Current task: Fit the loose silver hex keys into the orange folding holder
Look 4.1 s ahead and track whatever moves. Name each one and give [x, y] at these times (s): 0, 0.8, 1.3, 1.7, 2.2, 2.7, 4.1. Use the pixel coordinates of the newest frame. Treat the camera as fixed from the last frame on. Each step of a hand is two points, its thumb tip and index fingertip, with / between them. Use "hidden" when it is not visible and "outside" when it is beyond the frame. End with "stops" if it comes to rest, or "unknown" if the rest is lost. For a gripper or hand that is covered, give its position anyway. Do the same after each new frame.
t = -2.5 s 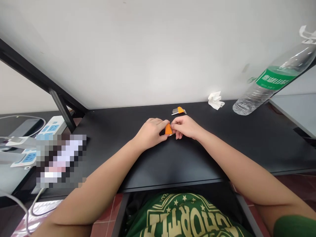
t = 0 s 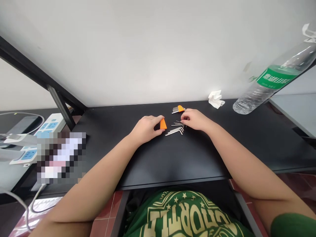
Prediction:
orange hex key holder: [163, 124] [164, 124] [164, 125] [164, 125] [177, 141] [178, 139] [180, 139]
left hand: [163, 129]/[164, 119] [164, 130]/[165, 120] [164, 130]/[165, 120] [163, 130]/[164, 120] [177, 147]/[183, 136] [177, 145]/[184, 134] [180, 145]/[185, 133]
right hand: [182, 121]/[183, 123] [188, 120]/[187, 123] [192, 123]/[193, 125] [194, 122]/[193, 121] [195, 124]/[195, 123] [194, 123]/[194, 124] [187, 127]/[186, 129]

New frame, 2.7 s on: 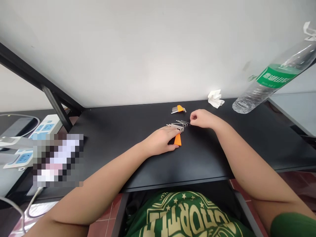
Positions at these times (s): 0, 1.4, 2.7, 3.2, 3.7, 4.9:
orange hex key holder: [178, 140] [180, 139] [161, 122] [161, 123] [165, 126] [163, 126]
left hand: [177, 146]/[184, 134] [179, 146]/[184, 134] [162, 128]/[163, 117] [163, 129]/[163, 118] [166, 131]/[167, 125] [165, 131]/[165, 120]
right hand: [193, 124]/[193, 124] [187, 128]/[186, 129] [181, 125]/[181, 128] [182, 123]/[180, 128] [166, 131]/[169, 128] [179, 128]/[178, 132]

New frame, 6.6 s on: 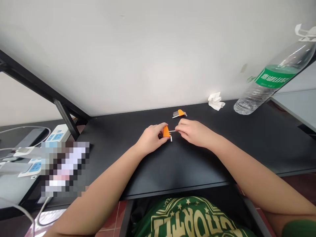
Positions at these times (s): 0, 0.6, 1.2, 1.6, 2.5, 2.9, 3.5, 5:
bunch of silver hex keys: [179, 129] [180, 129] hidden hidden [174, 137] [173, 134] stops
right hand: [181, 131]/[178, 134] [186, 129]/[185, 131] [181, 131]/[179, 134] [180, 131]/[178, 136] [172, 131]/[174, 134] [172, 139]/[172, 136] [181, 134]/[181, 133] [181, 129]/[180, 134]

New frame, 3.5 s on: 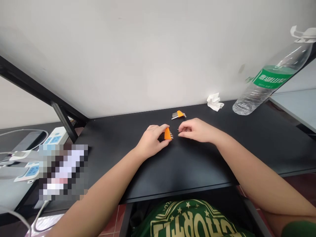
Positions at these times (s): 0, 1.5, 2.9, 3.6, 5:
bunch of silver hex keys: [171, 136] [171, 136] [176, 141] [172, 135] [173, 138]
left hand: [168, 138]/[169, 128] [168, 139]/[169, 128] [175, 144]/[175, 132] [169, 139]/[170, 127] [170, 141]/[171, 130]
right hand: [181, 135]/[181, 135] [181, 131]/[180, 135] [173, 136]/[177, 133] [188, 130]/[188, 133] [181, 132]/[179, 137]

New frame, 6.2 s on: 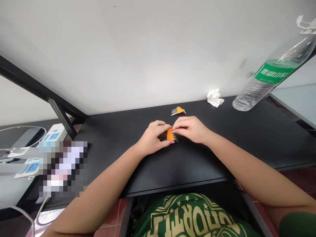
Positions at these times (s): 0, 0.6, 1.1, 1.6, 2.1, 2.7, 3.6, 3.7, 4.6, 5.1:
orange hex key holder: [170, 135] [169, 133] [168, 131] [169, 132] [169, 131] [168, 133] [165, 129] [161, 126] [154, 120] [154, 120]
orange hex key holder: [180, 110] [180, 110] [180, 110] [180, 110] [180, 110] [180, 110] [179, 110] [180, 109] [166, 128] [166, 127]
bunch of silver hex keys: [174, 138] [173, 134] [172, 132] [173, 133] [172, 133] [172, 135] [168, 130] [165, 126] [149, 123] [149, 123]
bunch of silver hex keys: [174, 112] [174, 112] [174, 112] [174, 112] [174, 112] [174, 112] [174, 112] [174, 111] [170, 129] [171, 126]
left hand: [173, 141]/[173, 130] [172, 138]/[171, 126] [169, 137]/[168, 125] [170, 138]/[169, 126] [170, 138]/[168, 126] [170, 139]/[169, 127] [167, 134]/[166, 124] [163, 130]/[162, 121] [168, 134]/[167, 125] [169, 132]/[168, 123]
right hand: [175, 130]/[174, 133] [184, 125]/[186, 126] [185, 131]/[185, 132] [182, 126]/[181, 130] [182, 126]/[180, 130] [181, 126]/[179, 131] [183, 112]/[184, 111] [182, 113]/[182, 112] [167, 133]/[171, 128] [170, 130]/[172, 128]

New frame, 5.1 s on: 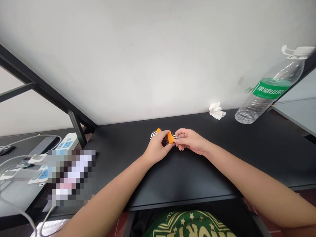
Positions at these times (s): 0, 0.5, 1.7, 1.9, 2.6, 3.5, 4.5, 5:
orange hex key holder: [170, 138] [172, 142] [169, 140] [174, 142] [168, 141] [170, 142] [166, 142] [167, 143]
bunch of silver hex keys: [175, 138] [177, 142] [180, 142] [180, 140] [182, 134] [184, 140] [178, 144] [176, 144]
left hand: [173, 144]/[172, 135] [173, 147]/[172, 141] [170, 145]/[171, 134] [175, 147]/[176, 134] [170, 145]/[169, 139] [171, 148]/[170, 140] [166, 147]/[169, 139] [167, 149]/[166, 145]
right hand: [174, 141]/[176, 139] [174, 143]/[180, 147] [187, 144]/[185, 143] [177, 142]/[175, 140] [185, 130]/[188, 136] [191, 133]/[190, 134] [187, 146]/[188, 149] [184, 144]/[182, 148]

